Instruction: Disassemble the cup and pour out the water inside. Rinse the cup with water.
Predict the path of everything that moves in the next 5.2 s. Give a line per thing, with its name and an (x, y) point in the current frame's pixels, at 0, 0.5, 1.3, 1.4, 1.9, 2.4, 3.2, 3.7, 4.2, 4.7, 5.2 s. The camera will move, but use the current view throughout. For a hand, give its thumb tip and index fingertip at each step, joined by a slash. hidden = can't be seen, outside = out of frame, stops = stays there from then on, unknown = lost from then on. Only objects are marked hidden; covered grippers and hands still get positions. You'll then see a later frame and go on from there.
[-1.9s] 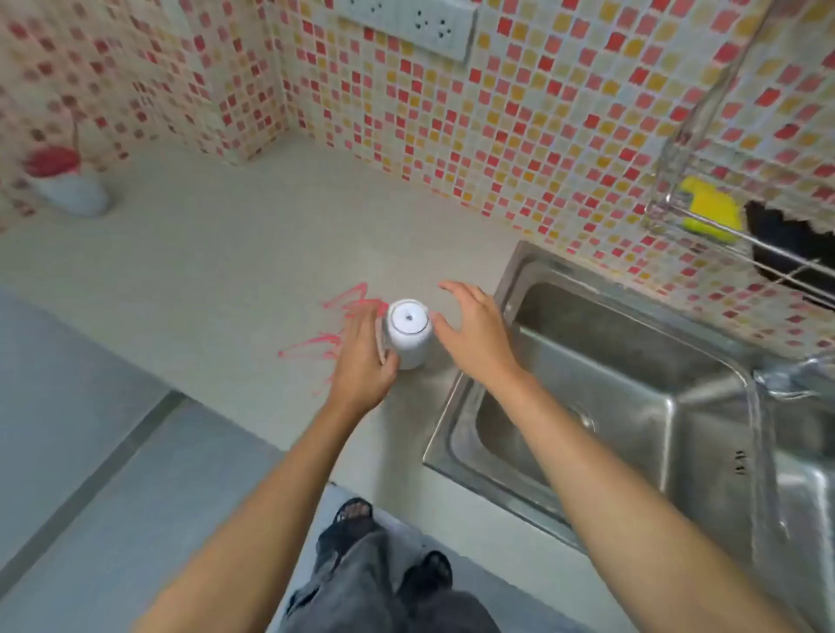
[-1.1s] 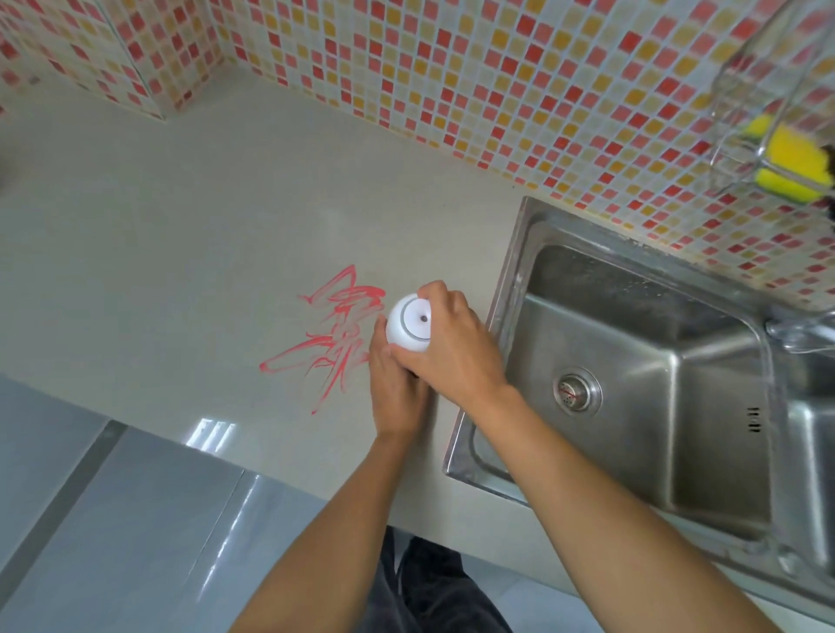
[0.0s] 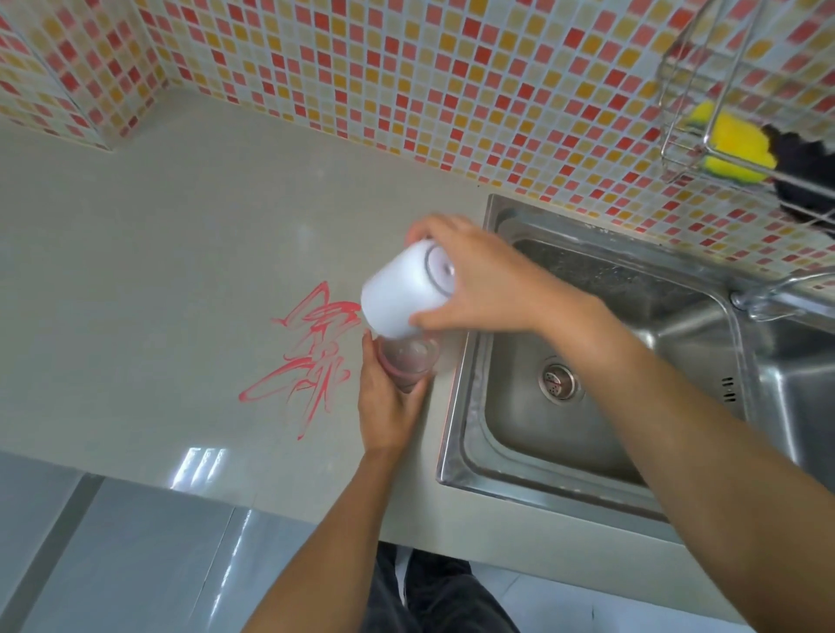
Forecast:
white cylindrical cup top: (407, 288) (449, 268) (435, 280) stops
clear plastic cup: (407, 358) (409, 350) (407, 350) (407, 349) (526, 369) (584, 392) (588, 383) (613, 377) (742, 354) (787, 329) (790, 329)
chrome faucet handle: hidden hidden hidden hidden (782, 315) (782, 315) (782, 315) (782, 315) (782, 315) (776, 311) (760, 306)
left hand: (432, 368)/(368, 330) (438, 364)/(378, 333) (435, 367)/(380, 332) (436, 367)/(390, 330) (531, 401)/(507, 338) (560, 415)/(573, 369) (539, 372)/(588, 358) (559, 369)/(611, 352) (725, 382)/(717, 326) (778, 362)/(765, 303) (801, 366)/(766, 313)
right hand: (414, 321)/(410, 248) (443, 293)/(463, 265) (446, 321)/(478, 271) (476, 336)/(509, 295) (602, 455)/(632, 432) (623, 460)/(658, 440) (623, 461)/(658, 441) (619, 460)/(650, 439) (791, 399)/(811, 383) (766, 333)/(785, 300) (748, 344)/(740, 303)

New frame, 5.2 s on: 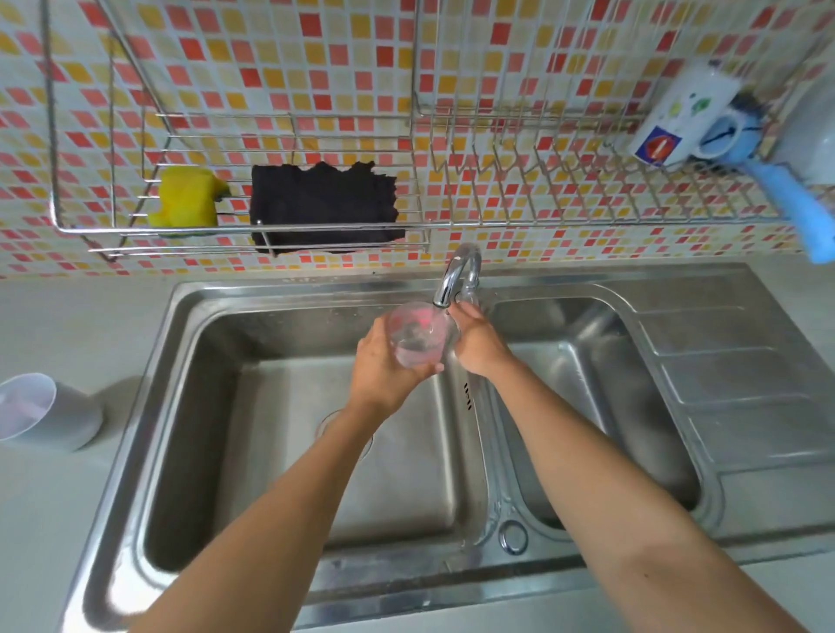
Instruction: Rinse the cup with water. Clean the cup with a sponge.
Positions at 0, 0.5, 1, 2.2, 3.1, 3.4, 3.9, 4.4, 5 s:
clear plastic cup: (417, 335) (429, 338) (426, 345) (395, 373) (343, 435) (325, 437) (290, 431) (186, 381) (131, 383)
yellow sponge: (188, 200) (188, 200) (188, 200) (188, 200) (188, 200) (188, 200) (188, 200) (188, 200) (165, 180)
left hand: (444, 368)/(407, 324) (452, 370)/(415, 322) (452, 376)/(414, 327) (414, 400)/(382, 356) (311, 461)/(329, 409) (298, 465)/(319, 415) (290, 466)/(272, 405) (199, 408)/(160, 346) (139, 411)/(100, 342)
right hand: (461, 345)/(444, 308) (458, 335)/(443, 309) (460, 309)/(453, 315) (488, 428)/(477, 396) (446, 440)/(463, 389) (445, 442)/(466, 391) (422, 458)/(432, 416) (125, 196)/(116, 151) (171, 196)/(176, 175)

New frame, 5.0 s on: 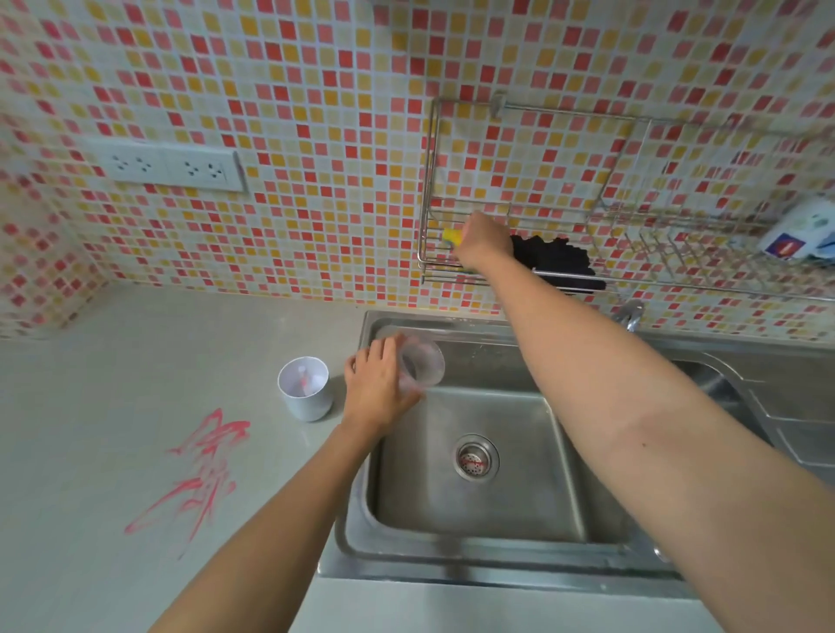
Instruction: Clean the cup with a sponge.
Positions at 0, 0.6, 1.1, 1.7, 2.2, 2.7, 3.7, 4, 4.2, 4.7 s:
clear plastic cup: (419, 364) (467, 344) (502, 352) (503, 354) (507, 364) (506, 341) (502, 351) (505, 360) (506, 355) (506, 339)
yellow sponge: (453, 238) (496, 352) (529, 356) (530, 364) (524, 378) (524, 355) (522, 365) (526, 370) (527, 365) (526, 373)
left hand: (422, 384)/(402, 334) (462, 362)/(458, 311) (489, 375)/(497, 324) (497, 370)/(505, 322) (495, 375)/(508, 332) (518, 373)/(504, 312) (504, 378)/(516, 323) (498, 388)/(520, 329) (507, 388)/(519, 326) (520, 376)/(510, 313)
right hand: (458, 247)/(464, 236) (503, 372)/(484, 342) (535, 375)/(515, 359) (544, 387)/(523, 366) (534, 399)/(524, 384) (534, 369)/(517, 355) (537, 381)/(519, 368) (544, 387)/(529, 375) (544, 377)/(531, 371) (529, 368)/(514, 351)

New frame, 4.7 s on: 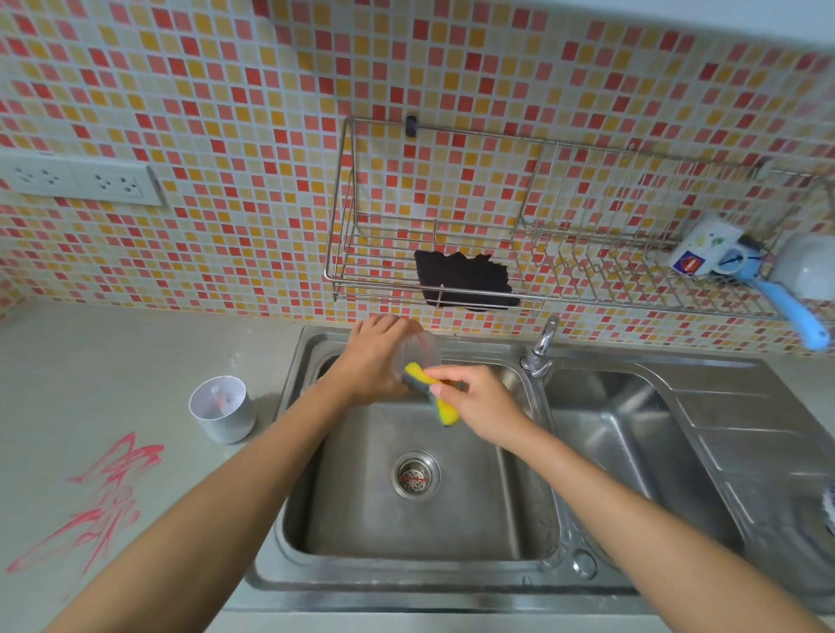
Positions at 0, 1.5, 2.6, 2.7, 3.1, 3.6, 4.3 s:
clear plastic cup: (415, 356) (416, 371) (415, 369) (417, 374) (415, 376) (420, 389) (417, 354)
yellow sponge: (433, 390) (426, 393) (432, 375) (432, 371) (438, 416) (428, 408) (431, 368)
left hand: (427, 393)/(420, 330) (419, 402)/(430, 342) (421, 400)/(429, 343) (418, 405)/(431, 345) (413, 412)/(426, 350) (417, 421)/(437, 365) (435, 393)/(417, 330)
right hand: (434, 386)/(421, 369) (447, 409)/(425, 395) (447, 387)/(429, 378) (451, 384)/(437, 372) (435, 399)/(419, 392) (445, 410)/(424, 404) (443, 384)/(430, 370)

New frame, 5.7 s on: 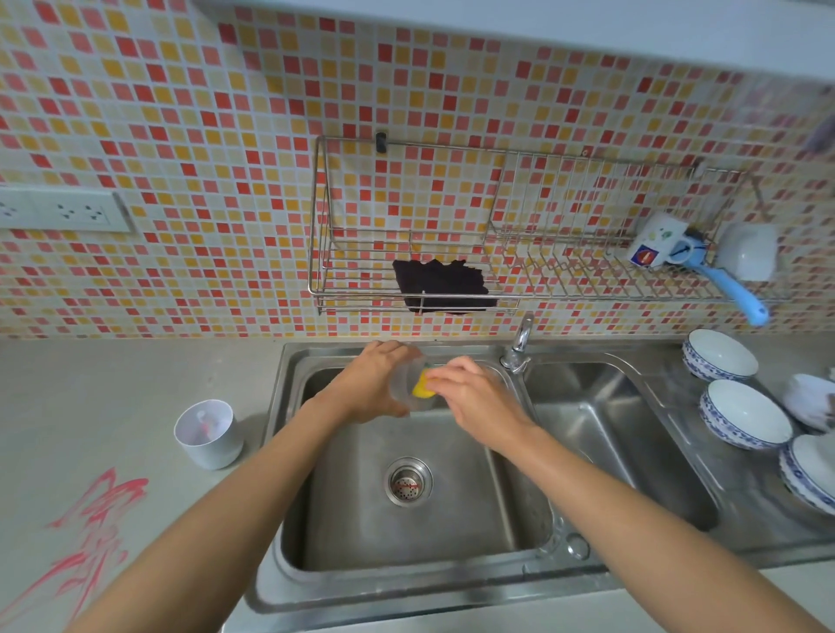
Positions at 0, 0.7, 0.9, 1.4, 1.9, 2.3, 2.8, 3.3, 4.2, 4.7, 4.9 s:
clear plastic cup: (408, 382) (399, 381) (398, 376) (403, 355) (401, 360) (396, 371) (399, 370) (405, 371) (391, 370) (366, 369) (354, 364)
yellow sponge: (424, 385) (419, 389) (423, 382) (427, 373) (412, 377) (425, 375) (417, 377) (416, 368) (410, 398) (402, 380) (396, 351)
left hand: (411, 413)/(421, 349) (399, 410)/(409, 349) (405, 405)/(411, 343) (420, 388)/(401, 330) (406, 396)/(410, 333) (398, 405)/(406, 343) (410, 402)/(410, 342) (413, 401)/(414, 340) (398, 398)/(398, 340) (375, 398)/(368, 339) (363, 393)/(354, 335)
right hand: (447, 399)/(427, 391) (439, 407)/(424, 396) (437, 401)/(426, 389) (433, 377)/(425, 365) (429, 383)/(413, 376) (441, 389)/(426, 382) (433, 396)/(423, 386) (439, 382)/(423, 373) (417, 390)/(401, 386) (414, 379)/(398, 370) (398, 340)/(391, 331)

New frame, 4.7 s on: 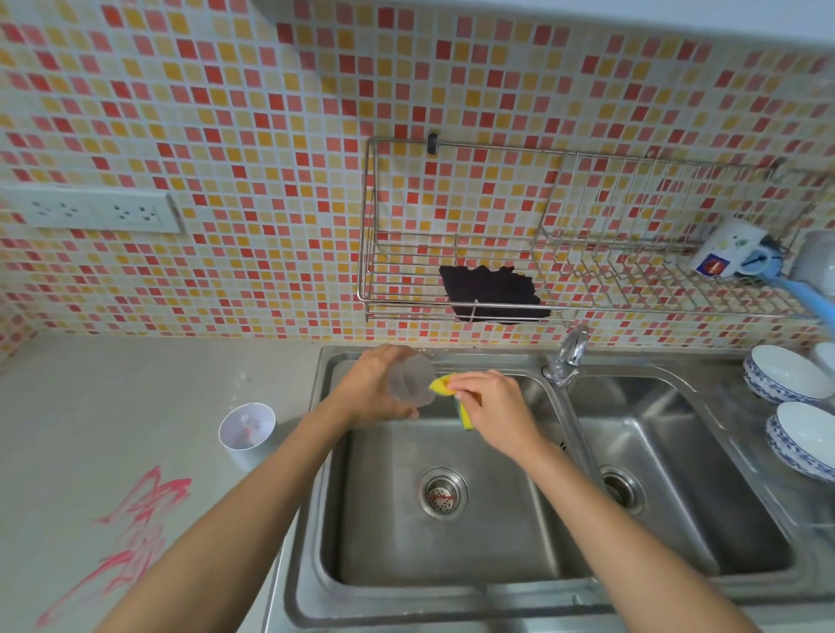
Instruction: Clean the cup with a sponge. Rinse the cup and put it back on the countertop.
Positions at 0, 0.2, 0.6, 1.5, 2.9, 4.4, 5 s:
clear plastic cup: (412, 380) (401, 374) (382, 365) (426, 388) (557, 401) (543, 402) (562, 403)
yellow sponge: (450, 393) (448, 363) (419, 274) (414, 288) stops
chrome faucet handle: (565, 376) (565, 376) (565, 376) (565, 376) (569, 375) (574, 364) (586, 365)
left hand: (422, 411)/(415, 348) (410, 405)/(401, 343) (393, 395)/(384, 335) (438, 414)/(421, 357) (577, 423)/(548, 384) (564, 424)/(534, 386) (582, 428)/(553, 387)
right hand: (463, 392)/(446, 383) (450, 352)/(443, 342) (418, 253)/(419, 253) (514, 353)/(505, 345) (553, 410)/(538, 383) (557, 371)/(556, 377) (571, 432)/(565, 410)

